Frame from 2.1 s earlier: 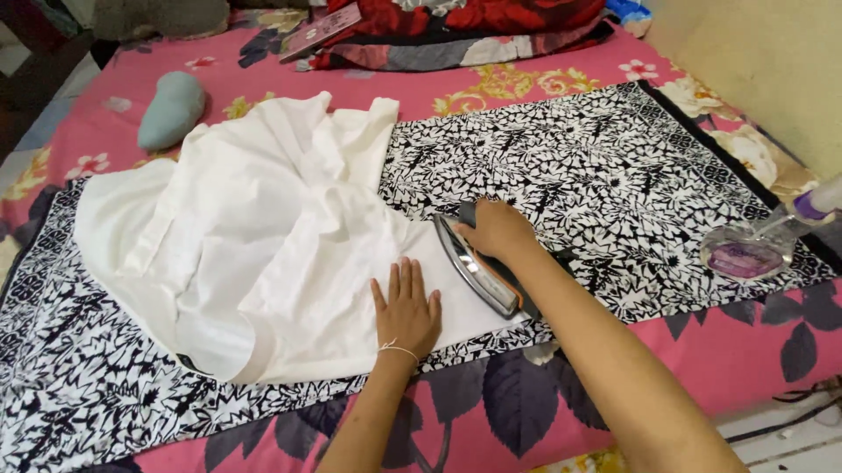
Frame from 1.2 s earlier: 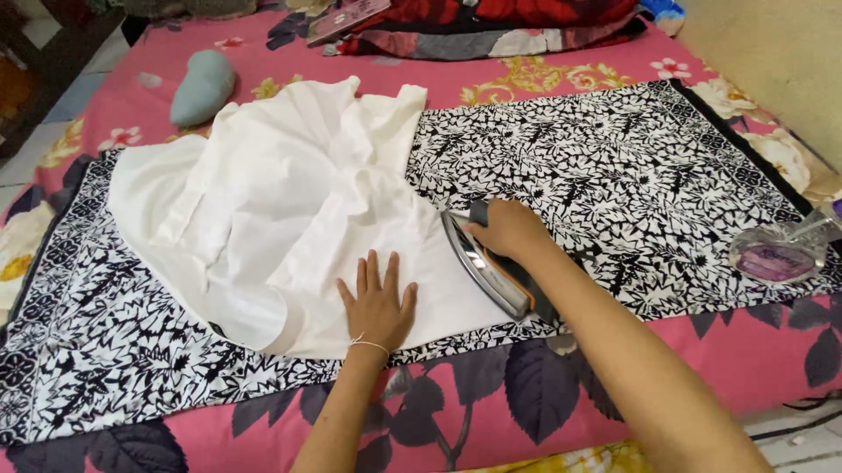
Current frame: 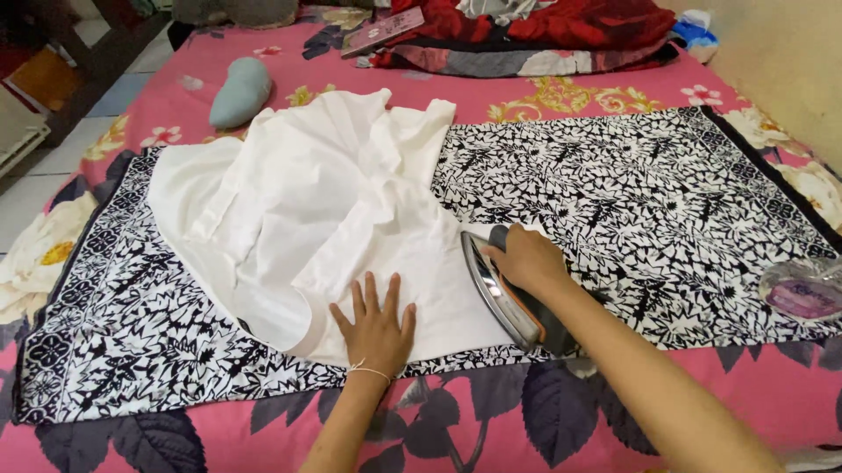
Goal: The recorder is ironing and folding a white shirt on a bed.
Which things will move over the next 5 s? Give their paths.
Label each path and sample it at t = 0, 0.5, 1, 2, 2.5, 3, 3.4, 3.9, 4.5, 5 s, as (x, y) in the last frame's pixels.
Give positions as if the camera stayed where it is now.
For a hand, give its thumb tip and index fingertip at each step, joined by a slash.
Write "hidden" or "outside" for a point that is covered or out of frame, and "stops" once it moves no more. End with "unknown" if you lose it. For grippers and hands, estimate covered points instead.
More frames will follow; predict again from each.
dark gray and chrome iron: (516, 292) (511, 311) (485, 274) (469, 270) (457, 339) (467, 275) (530, 294) (504, 263) (498, 269) (565, 295)
left hand: (410, 308)/(392, 275) (418, 313)/(409, 279) (414, 309)/(412, 280) (399, 293)/(393, 267) (399, 296)/(395, 270) (402, 296)/(398, 270) (437, 256)/(444, 228) (430, 242)/(426, 219) (462, 301)/(450, 264) (467, 310)/(454, 287)
right hand: (482, 251)/(513, 248) (482, 259)/(507, 277) (465, 215)/(476, 237) (458, 208)/(461, 229) (446, 274)/(454, 300) (465, 210)/(468, 234) (496, 243)/(510, 248) (472, 227)/(496, 230) (468, 233)/(493, 231) (527, 259)/(549, 254)

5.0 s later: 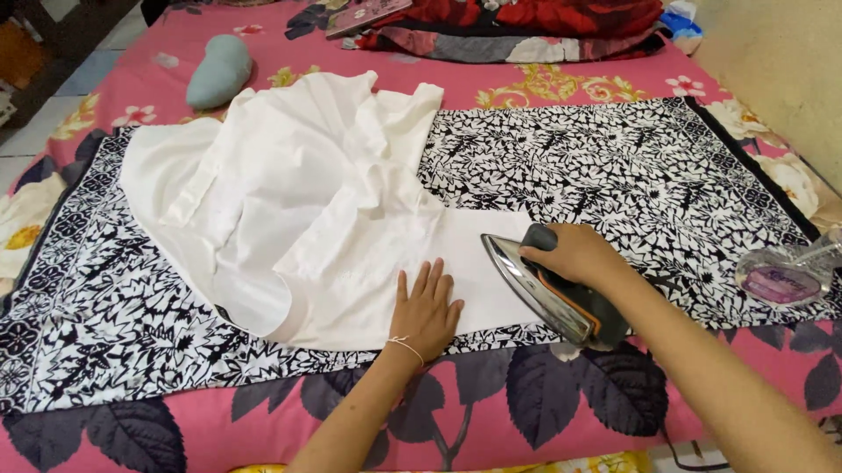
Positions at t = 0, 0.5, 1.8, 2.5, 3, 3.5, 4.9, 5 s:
dark gray and chrome iron: (558, 289) (521, 262) (516, 295) (562, 297) (601, 274) (561, 265) (461, 290) (457, 278)
left hand: (459, 302)/(446, 278) (449, 310)/(441, 306) (376, 306)/(364, 275) (423, 357)/(430, 334) (469, 291)/(460, 263) (486, 277)/(465, 238) (391, 267)/(389, 241) (387, 267)/(387, 243)
right hand: (521, 252)/(542, 247) (491, 227)/(518, 221) (474, 280)/(491, 269) (526, 279)/(539, 262) (575, 232)/(601, 237) (534, 227)/(562, 226) (443, 232)/(462, 262) (441, 218)/(457, 251)

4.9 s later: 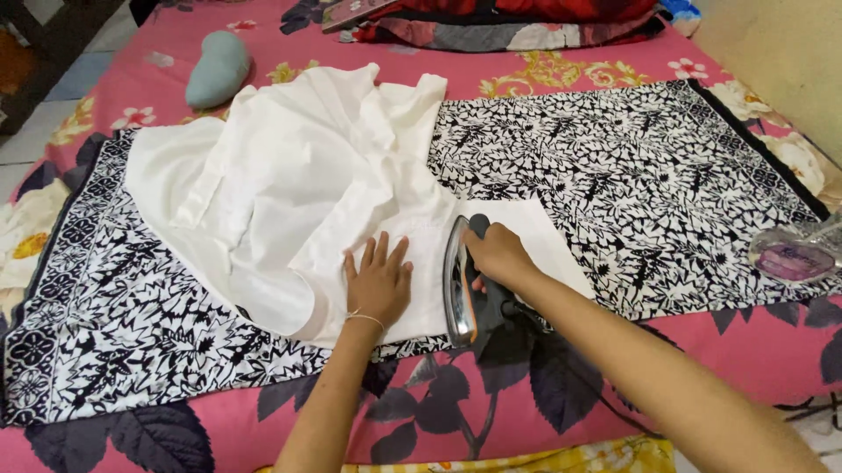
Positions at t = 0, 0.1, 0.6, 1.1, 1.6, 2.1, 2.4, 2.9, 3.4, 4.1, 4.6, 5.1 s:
dark gray and chrome iron: (482, 286) (476, 275) (484, 299) (664, 272) (676, 267) (523, 297) (487, 294) (532, 287) (508, 292) (520, 258) (657, 267) (687, 270)
white short-sleeved shirt: (316, 206) (316, 206) (316, 206) (316, 206) (316, 206) (316, 206) (316, 206) (316, 206) (316, 206) (316, 206) (316, 206) (328, 224)
left hand: (409, 266)/(404, 240) (404, 266)/(403, 242) (402, 260)/(401, 238) (504, 274)/(484, 238) (464, 326)/(455, 287) (384, 319)/(366, 285) (375, 319)/(361, 286) (375, 318)/(361, 286) (374, 319)/(362, 286) (373, 320)/(361, 287) (379, 343)/(371, 306) (348, 356)/(368, 324)
right hand: (461, 229)/(481, 259) (457, 215)/(474, 247) (460, 250)/(487, 251) (652, 221)/(676, 223) (664, 219)/(686, 234) (491, 300)/(505, 277) (455, 292)/(472, 267) (497, 286)/(511, 268) (478, 293)/(494, 266) (484, 228)/(512, 222) (634, 227)/(670, 227) (593, 325)/(581, 310)

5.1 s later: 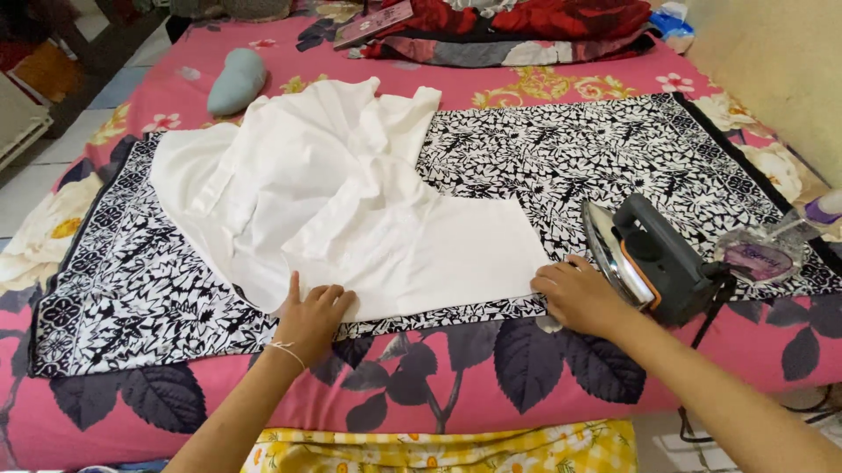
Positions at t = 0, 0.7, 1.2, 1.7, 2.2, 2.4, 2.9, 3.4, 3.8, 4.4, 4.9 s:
white short-sleeved shirt: (318, 208) (209, 179) (120, 195) (285, 271) (290, 267) (291, 266) (293, 263) (299, 262) (291, 266) (293, 274) (293, 263)
left hand: (328, 322)/(347, 295) (42, 239)/(33, 244) unknown
right hand: (551, 301)/(540, 286) (358, 231)/(357, 228) (323, 122)/(310, 115) (523, 220)/(522, 219) (519, 228)/(529, 232) (509, 246)/(526, 240) (516, 230)/(532, 223) (521, 215)/(532, 217) (484, 286)/(502, 281) (510, 253)/(523, 253) (531, 218)/(539, 223)

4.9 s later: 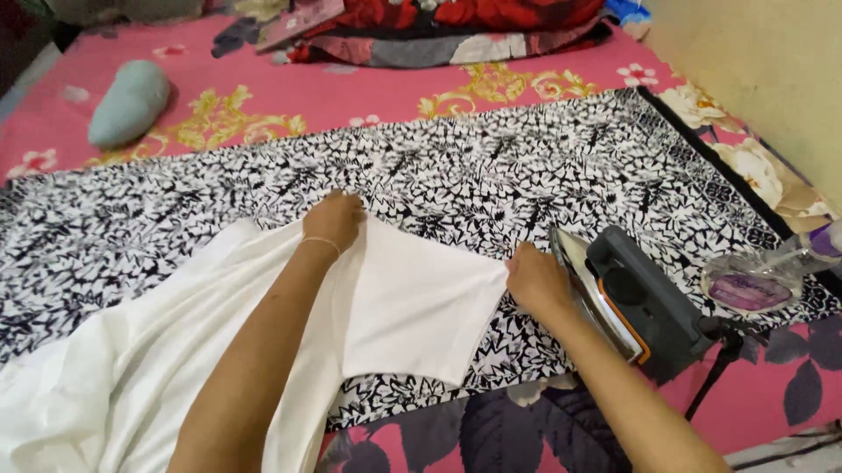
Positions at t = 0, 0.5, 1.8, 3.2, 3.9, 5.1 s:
dark gray and chrome iron: (631, 301) (631, 301) (631, 301) (600, 294) (457, 279) (505, 301)
white short-sleeved shirt: (210, 352) (217, 353) (212, 375) stops
left hand: (360, 216)/(356, 215) (350, 213)/(347, 214) (317, 219)/(299, 192) (381, 229)/(375, 224) (343, 219)/(339, 217) (337, 321)/(315, 288)
right hand: (507, 264)/(518, 269) (450, 389)/(454, 374) (455, 283)/(479, 245) (566, 267)/(593, 252) (412, 256)/(439, 231) (461, 291)/(486, 272)

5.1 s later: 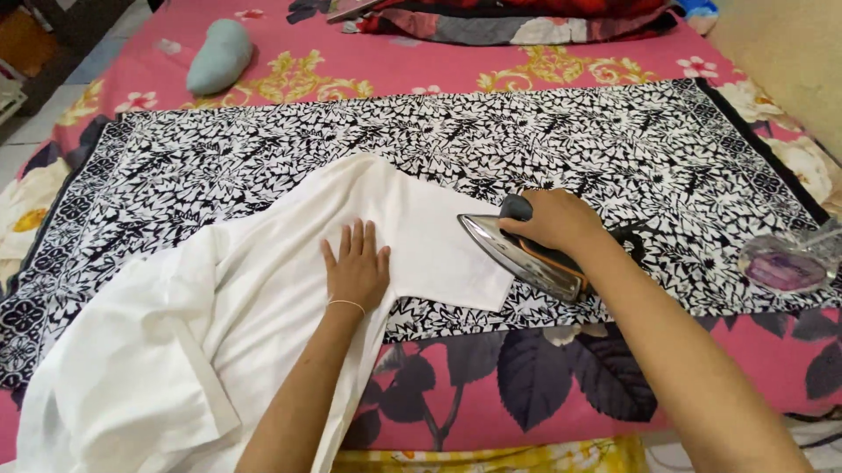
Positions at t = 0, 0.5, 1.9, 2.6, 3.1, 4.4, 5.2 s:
dark gray and chrome iron: (533, 251) (499, 233) (496, 254) (459, 248) (437, 226) (428, 236) (432, 284)
right hand: (500, 227)/(522, 216) (463, 209)/(492, 195) (463, 226)/(493, 217) (429, 214)/(458, 208) (408, 192)/(437, 188) (402, 192)/(431, 195) (409, 239)/(437, 238)

